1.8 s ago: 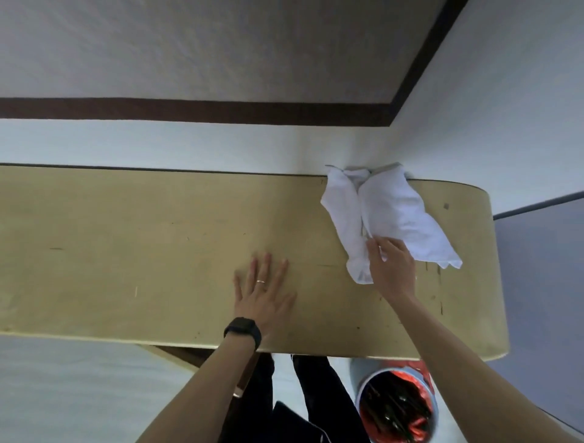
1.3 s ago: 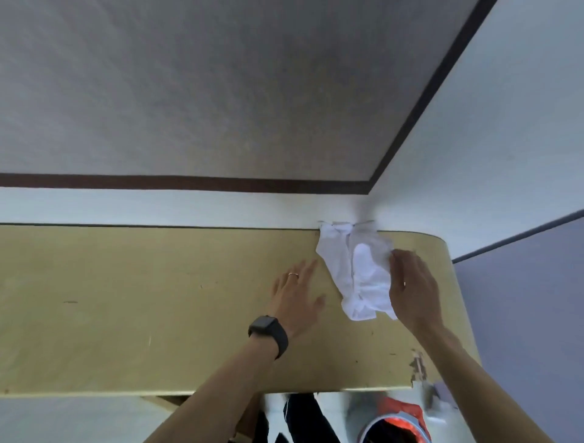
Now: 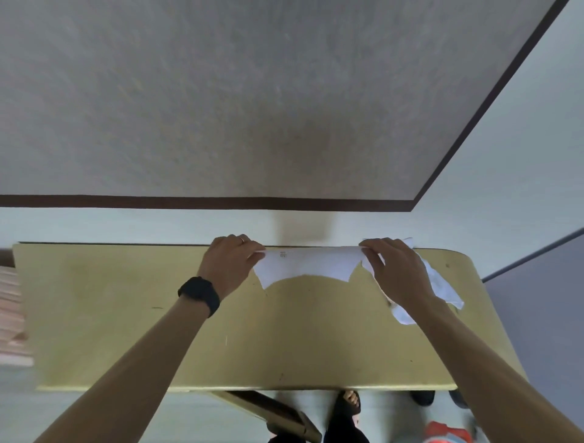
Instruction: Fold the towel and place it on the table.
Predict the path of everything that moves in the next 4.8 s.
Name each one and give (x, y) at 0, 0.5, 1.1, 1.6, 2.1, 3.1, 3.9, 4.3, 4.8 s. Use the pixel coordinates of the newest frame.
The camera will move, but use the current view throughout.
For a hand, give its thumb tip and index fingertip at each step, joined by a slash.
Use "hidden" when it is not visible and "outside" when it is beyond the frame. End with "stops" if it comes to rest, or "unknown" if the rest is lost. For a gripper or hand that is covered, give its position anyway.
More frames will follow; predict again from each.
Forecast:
small white towel: (308, 262) (294, 316) (296, 334) (295, 334) (295, 334) (294, 306) (293, 336) (294, 316) (293, 316)
left hand: (258, 249)/(261, 248) (252, 367)/(255, 359) (256, 320)/(255, 319) (258, 309)/(260, 308) (256, 307)/(255, 309) (276, 353)/(271, 343) (275, 376)/(278, 374) (282, 300)/(280, 305) (279, 297)/(273, 301)
right hand: (368, 248)/(363, 246) (350, 352)/(346, 349) (339, 322)/(337, 321) (338, 315)/(335, 312) (338, 315)/(336, 314) (300, 345)/(301, 327) (314, 380)/(313, 376) (312, 300)/(312, 307) (309, 297)/(313, 305)

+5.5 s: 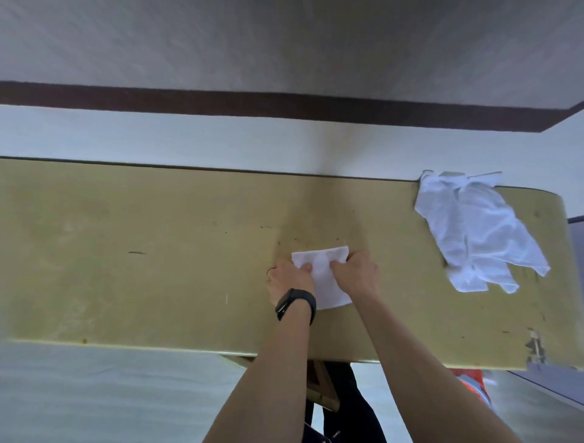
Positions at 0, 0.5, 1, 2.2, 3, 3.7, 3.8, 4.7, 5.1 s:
small white towel: (323, 277) (326, 288) hidden hidden hidden hidden hidden hidden hidden
left hand: (307, 264)/(288, 268) (307, 280)/(297, 275) unknown
right hand: (336, 262)/(347, 264) (337, 295)/(340, 286) unknown

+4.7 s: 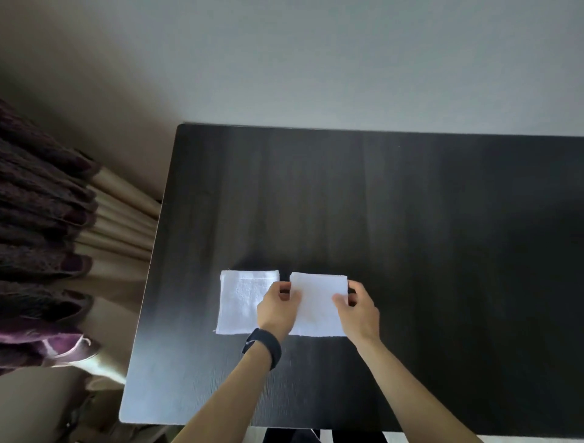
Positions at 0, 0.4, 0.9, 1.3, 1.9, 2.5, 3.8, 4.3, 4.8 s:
left hand: (297, 287)/(292, 285) (312, 309)/(307, 279) (309, 311)/(301, 280) (352, 355)/(359, 318) outside unknown
right hand: (338, 293)/(345, 282) (326, 305)/(336, 279) (325, 304)/(336, 278) (456, 395)/(452, 366) unknown

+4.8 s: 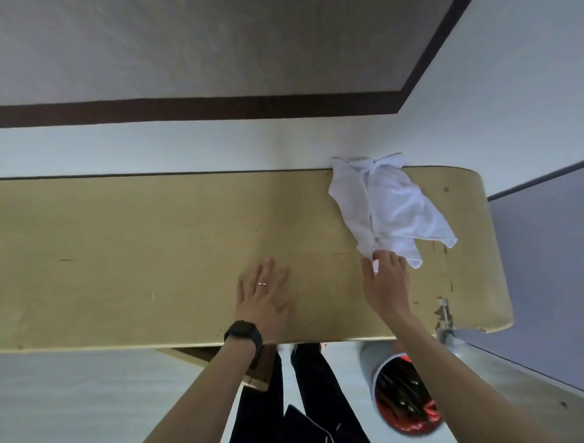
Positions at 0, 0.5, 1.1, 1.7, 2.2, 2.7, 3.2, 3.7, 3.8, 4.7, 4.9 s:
small white towel: (367, 219) (343, 256) (237, 365) (194, 273) (210, 253) (217, 315) (219, 293) (223, 289) (224, 289) (226, 286) (225, 278)
left hand: (291, 298)/(284, 263) (347, 248)/(333, 213) (243, 277)/(252, 261) (141, 210)/(152, 205) (158, 281)/(160, 280) (185, 335)/(182, 336) (181, 268)/(183, 271) (184, 263)/(185, 266) (184, 260)/(186, 264) (219, 290)/(219, 262) (211, 288)/(215, 264)
right hand: (367, 260)/(371, 260) (376, 192)/(366, 213) (268, 286)/(260, 298) (323, 229)/(319, 224) (304, 290)/(301, 285) (292, 337)/(291, 336) (291, 266)/(289, 265) (293, 265)/(291, 269) (294, 263)/(292, 267) (251, 291)/(273, 266) (254, 269)/(264, 253)

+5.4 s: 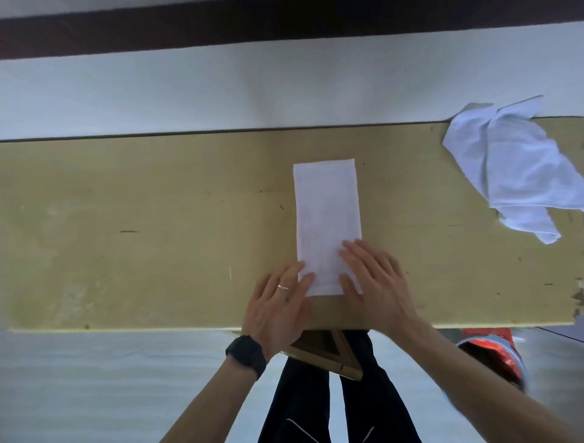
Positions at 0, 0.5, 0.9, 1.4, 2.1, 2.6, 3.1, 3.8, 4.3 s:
small white towel: (328, 227) (332, 263) (332, 250) (327, 235) (328, 234) (337, 235) (338, 265) hidden hidden
left hand: (307, 298)/(308, 277) (294, 328)/(318, 323) (326, 297)/(323, 290) (302, 216)/(298, 218) (304, 217)/(284, 226) (308, 225)/(293, 230) (324, 291)/(309, 287) unknown
right hand: (346, 271)/(346, 248) (369, 320)/(354, 312) (370, 289)/(371, 286) (350, 204)/(348, 210) (346, 201)/(365, 205) (339, 213)/(343, 219) (368, 250)/(377, 248) unknown

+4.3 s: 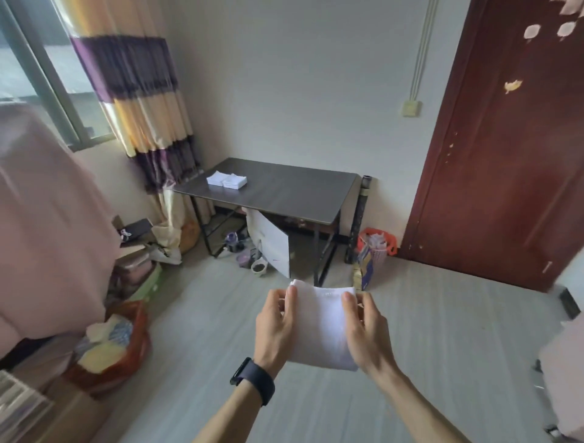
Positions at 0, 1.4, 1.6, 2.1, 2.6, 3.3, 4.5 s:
small white towel: (321, 325) (213, 181) (209, 173) (212, 168) (217, 173) stops
left hand: (293, 286)/(295, 304) (205, 175)/(205, 180) (202, 167)/(203, 172) (209, 165)/(209, 168) (214, 171)/(214, 174) (214, 169)/(214, 169) (218, 172)/(222, 168)
right hand: (347, 293)/(347, 313) (222, 179)/(223, 180) (217, 170)/(218, 171) (219, 164)/(220, 166) (225, 171)/(225, 173) (224, 172)/(227, 173) (232, 170)/(239, 171)

